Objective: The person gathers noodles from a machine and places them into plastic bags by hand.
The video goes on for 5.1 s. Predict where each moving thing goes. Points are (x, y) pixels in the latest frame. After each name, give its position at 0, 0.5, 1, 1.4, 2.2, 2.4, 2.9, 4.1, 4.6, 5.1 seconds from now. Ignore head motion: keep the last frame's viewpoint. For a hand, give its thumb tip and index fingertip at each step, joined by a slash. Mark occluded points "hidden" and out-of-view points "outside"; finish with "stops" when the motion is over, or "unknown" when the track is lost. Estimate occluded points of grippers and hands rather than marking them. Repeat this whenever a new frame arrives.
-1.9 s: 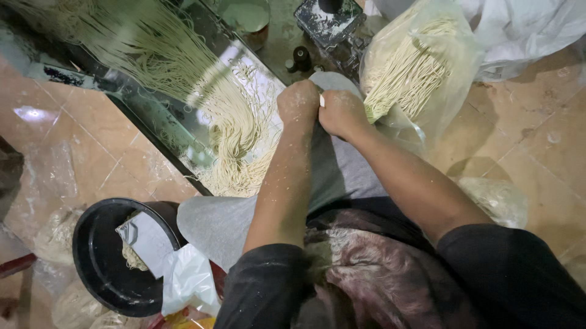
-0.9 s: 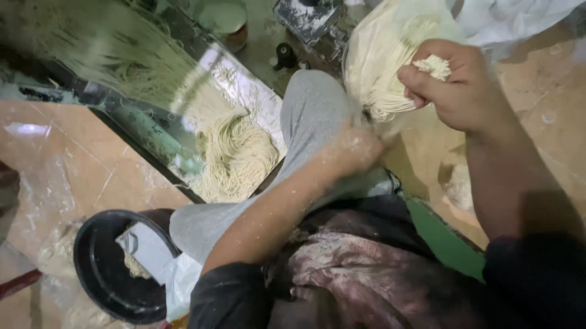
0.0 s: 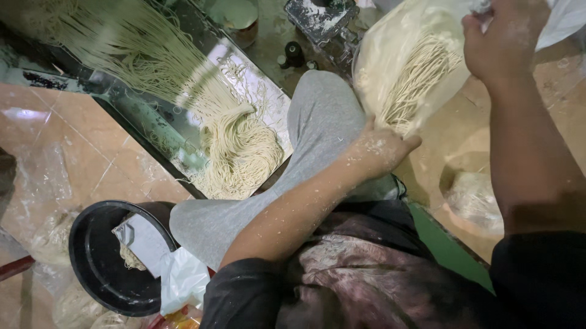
translucent plastic bag filled with noodles: (409, 66) (449, 12) (344, 33) (122, 216) (156, 224) (159, 221) (180, 203) (167, 212) (176, 200) (197, 189)
bunch of pale noodles: (417, 80) (452, 9) (327, 14) hidden hidden hidden hidden hidden hidden hidden
left hand: (387, 155)/(414, 150) (423, 92)/(456, 76) unknown

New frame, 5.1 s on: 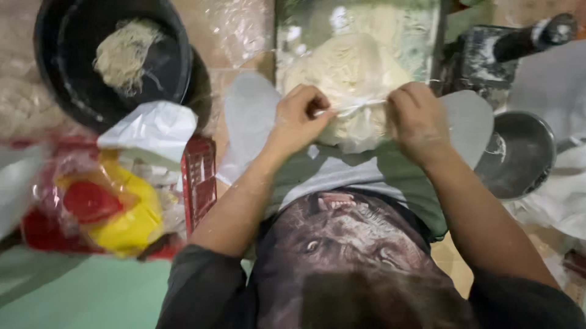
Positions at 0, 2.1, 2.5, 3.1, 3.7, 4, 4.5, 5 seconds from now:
translucent plastic bag filled with noodles: (348, 87) outside hidden hidden hidden hidden hidden hidden
stack of flat white plastic bags: hidden hidden hidden (140, 185) (152, 190) (159, 189) (134, 192) (113, 213)
yellow plastic bags: (124, 210) (124, 210) (124, 210) (124, 210) (124, 210) (124, 210) (94, 218) (139, 212)
left hand: (332, 116)/(325, 109) outside outside (187, 178)/(161, 183) (190, 174)/(169, 177) (173, 214)/(172, 212) (101, 220)/(112, 226) (25, 205)/(50, 214)
right hand: (387, 102)/(390, 103) outside (226, 18)/(226, 8) (319, 125)/(322, 112) (314, 140)/(318, 127) (324, 140)/(324, 125) (313, 142)/(312, 124) (287, 171)/(274, 150)

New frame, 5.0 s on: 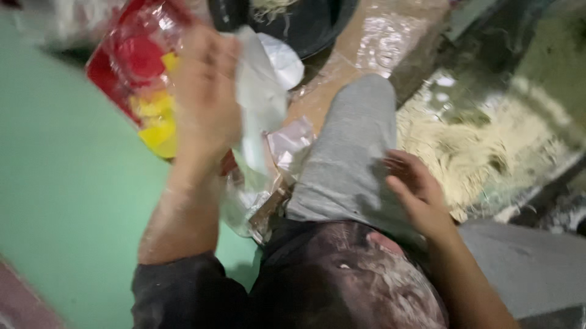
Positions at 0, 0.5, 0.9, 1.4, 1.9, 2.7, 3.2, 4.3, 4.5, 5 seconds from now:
stack of flat white plastic bags: (256, 105) (396, 166) (404, 162) (412, 157) (421, 156) (447, 153) (470, 155) (476, 149) stops
clear plastic bag with handles: hidden hidden hidden hidden hidden (464, 211) (536, 230) (538, 219) (541, 221) (553, 218)
left hand: (233, 46)/(233, 67) (439, 268)/(460, 255) (407, 210)/(418, 185) (409, 248)/(421, 223) (427, 216)/(411, 216) (438, 212)/(434, 207) (482, 215)/(492, 219) (474, 201)/(489, 207) (485, 231)/(489, 214) (484, 213)/(484, 219)
right hand: (390, 185)/(390, 159) (430, 191)/(430, 173) (404, 214)/(403, 204) (427, 194)/(413, 207) (418, 237)/(416, 235) (476, 209)/(443, 213) (452, 213)/(471, 209) (459, 212)/(464, 204) (467, 214)/(471, 206) (465, 216)/(464, 212)

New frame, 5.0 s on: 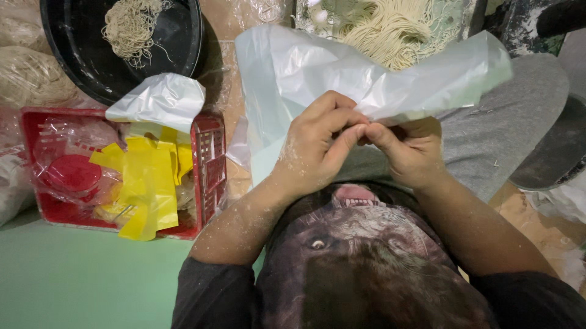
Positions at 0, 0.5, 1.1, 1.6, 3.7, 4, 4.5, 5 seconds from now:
stack of flat white plastic bags: (300, 80) (300, 78) (302, 79) (302, 77) (189, 157) (176, 156) stops
clear plastic bag with handles: (430, 82) (432, 76) (437, 75) (440, 74) (476, 25) (439, 29) (410, 38) (340, 71)
left hand: (363, 127)/(370, 131) (365, 122)/(370, 129) (368, 125)/(372, 128) (371, 125)/(373, 128) (154, 187)/(146, 192) (301, 130)/(256, 46) outside outside
right hand: (371, 130)/(368, 127) (377, 135)/(381, 120) (386, 129)/(393, 121) (390, 128)/(396, 120) outside (397, 9)/(405, 40) (359, 87)/(379, 109) (353, 122)/(374, 116)

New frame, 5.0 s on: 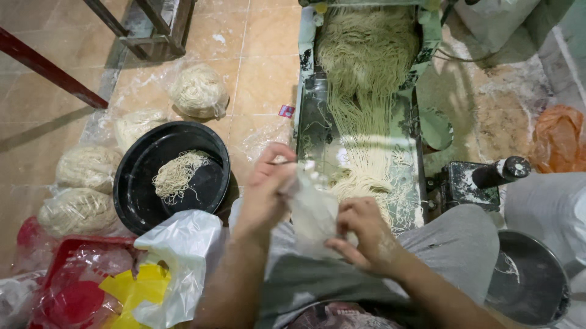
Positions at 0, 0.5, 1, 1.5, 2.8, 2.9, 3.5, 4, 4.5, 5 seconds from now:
clear plastic bag with handles: (316, 215) (330, 184) (321, 205) (329, 201) (310, 219) (346, 205) (360, 238) (370, 231) (358, 251) (363, 250)
long bundle of pale noodles: (362, 187) (362, 187) (362, 187) (362, 187) (362, 187) (362, 187) (362, 187) (362, 187) (362, 187) (372, 161)
left hand: (298, 173)/(294, 167) (277, 166)/(271, 167) (264, 178)/(269, 179) (274, 183)/(276, 170) (319, 170)/(264, 129) (295, 135)/(207, 77) (396, 224)/(398, 210) (404, 246)/(399, 250) (352, 178)/(336, 157) (359, 217)/(349, 179)
right hand: (331, 248)/(346, 244) (371, 190)/(386, 182) (374, 227)/(362, 208) (400, 203)/(398, 190) unknown

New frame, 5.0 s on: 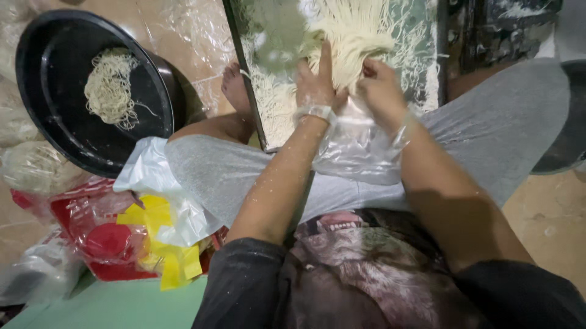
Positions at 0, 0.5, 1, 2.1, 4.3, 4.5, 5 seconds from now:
clear plastic bag with handles: (357, 146) (336, 150) (343, 201) (355, 164) (323, 176) (333, 244) (343, 185)
long bundle of pale noodles: (350, 50) (302, 73) hidden hidden hidden hidden hidden
left hand: (348, 99)/(325, 44) (306, 36)/(291, 20) (333, 191)/(330, 157) (339, 75)/(314, 57) (281, 158)/(308, 95) (149, 152)/(295, 32) (290, 51)/(289, 56)
right hand: (360, 88)/(360, 64) (343, 116)/(348, 109) (410, 11)/(385, 7) (347, 148)/(347, 118) (340, 48)/(340, 52) (278, 224)/(289, 225) (346, 199)/(333, 128)

